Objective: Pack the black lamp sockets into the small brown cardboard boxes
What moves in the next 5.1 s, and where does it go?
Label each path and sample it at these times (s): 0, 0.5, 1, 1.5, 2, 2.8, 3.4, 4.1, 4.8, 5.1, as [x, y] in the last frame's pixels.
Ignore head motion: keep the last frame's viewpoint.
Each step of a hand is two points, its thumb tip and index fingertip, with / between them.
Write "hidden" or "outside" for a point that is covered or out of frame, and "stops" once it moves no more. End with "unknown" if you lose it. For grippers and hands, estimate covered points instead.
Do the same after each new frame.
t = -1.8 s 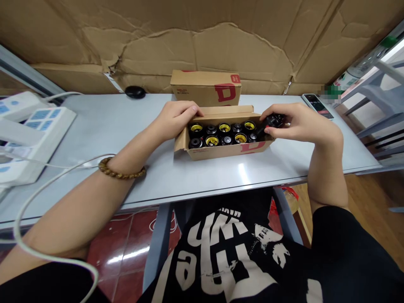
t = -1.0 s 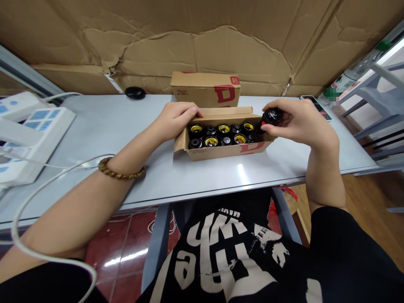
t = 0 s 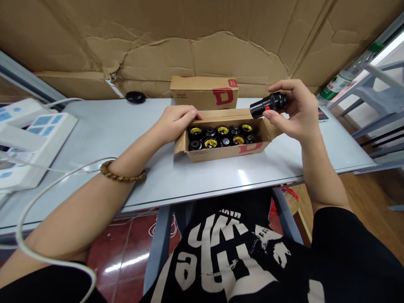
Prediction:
small brown cardboard box: [223, 139] [224, 139] [223, 138] [223, 138] [223, 138] [222, 139] [222, 137] [223, 138] [227, 130] [229, 133]
black lamp socket: [269, 105] [270, 109] [269, 116] [263, 124] [259, 126] [257, 128] [257, 127] hidden hidden hidden
left hand: [195, 112]/[201, 123] [195, 112]/[201, 123] [196, 112]/[201, 123] [195, 112]/[201, 123] [195, 112]/[201, 122] [195, 112]/[201, 122] [194, 111]/[198, 120] [183, 97]/[181, 103] [208, 127]/[202, 80] [209, 133]/[204, 84]
right hand: [258, 112]/[260, 80] [260, 118]/[257, 103] [266, 122]/[254, 103] [259, 133]/[255, 124] [257, 133]/[253, 125] [259, 134]/[254, 128] [260, 126]/[257, 119] [257, 119]/[256, 110] [248, 118]/[259, 75] [258, 111]/[255, 100]

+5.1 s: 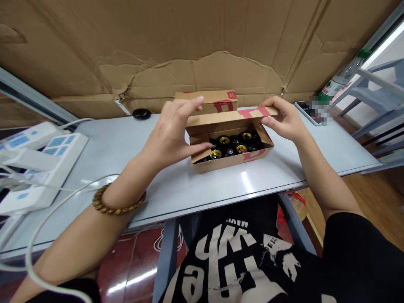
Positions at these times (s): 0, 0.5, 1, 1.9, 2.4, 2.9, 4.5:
small brown cardboard box: [231, 142] [231, 149] [230, 147] [210, 122] [207, 120] [208, 120] [218, 149]
small brown cardboard box: [210, 101] [210, 101] [210, 101] [210, 101] [210, 101] [203, 88] [210, 116]
left hand: [212, 144]/[206, 99] [214, 151]/[228, 139] [219, 161]/[230, 144] [195, 130]/[198, 115] [196, 129]/[189, 107] [161, 94]/[186, 98] [187, 120]/[189, 121]
right hand: [258, 121]/[254, 109] [252, 150]/[239, 137] [246, 154]/[235, 145] [227, 121]/[222, 118] [223, 125]/[222, 102] [238, 94]/[221, 102] [236, 126]/[231, 121]

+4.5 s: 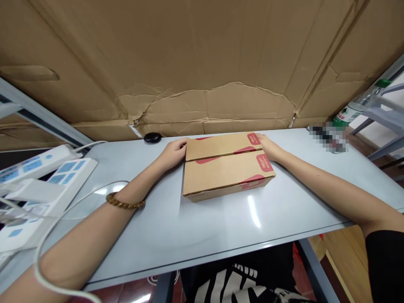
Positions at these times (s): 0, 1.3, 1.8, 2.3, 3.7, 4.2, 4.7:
small brown cardboard box: [227, 175] [235, 176] [235, 172] stops
left hand: [198, 146]/[199, 146] [203, 153]/[208, 145] [203, 151]/[207, 143] [191, 139]/[191, 124] unknown

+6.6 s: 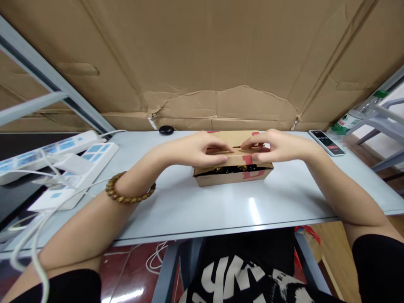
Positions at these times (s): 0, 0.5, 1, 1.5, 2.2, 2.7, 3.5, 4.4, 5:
black lamp socket: hidden hidden hidden [260, 155] [273, 136] hidden hidden hidden hidden
black lamp socket: hidden [253, 167] [253, 167] [253, 167] [253, 167] [253, 167] [273, 145] [287, 158] [284, 156]
right hand: [250, 158]/[243, 154] [254, 134]/[240, 124] [262, 150]/[245, 147] [263, 159]/[259, 160] [277, 143]/[271, 133] unknown

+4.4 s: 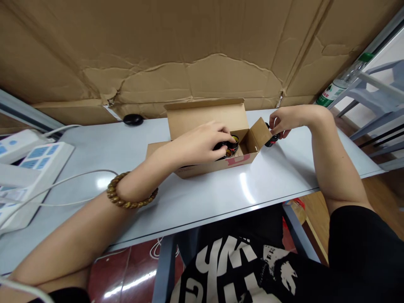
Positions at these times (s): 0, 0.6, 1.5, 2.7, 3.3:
pair of black lamp sockets: [231, 146] [232, 149] [239, 119] [281, 127] [273, 129]
left hand: [225, 147]/[234, 147] [225, 148]/[231, 152] [228, 114]/[238, 117] [220, 145]/[218, 146] [211, 147]/[211, 149]
right hand: [256, 124]/[265, 120] [254, 110]/[255, 113] [241, 106]/[233, 103] [277, 127]/[276, 119] [267, 101]/[259, 95]

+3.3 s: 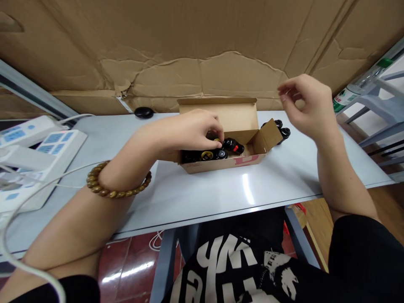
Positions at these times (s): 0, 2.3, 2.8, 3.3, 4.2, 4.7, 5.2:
pair of black lamp sockets: [229, 149] [224, 148] [230, 147] [300, 110] [287, 130] stops
pair of black lamp sockets: [208, 151] [209, 148] [212, 147] [215, 148] [215, 149] [215, 148] [241, 126]
left hand: [219, 144]/[219, 147] [210, 150]/[208, 155] [210, 148]/[211, 153] [210, 149]/[212, 152] [211, 149]/[213, 151] [214, 145]/[218, 151] [232, 109]/[237, 119]
right hand: [279, 101]/[271, 95] [219, 156]/[229, 157] [225, 151]/[236, 155] [299, 98]/[297, 110] [279, 127]/[278, 128] [284, 95]/[281, 93] [239, 110]/[231, 108]

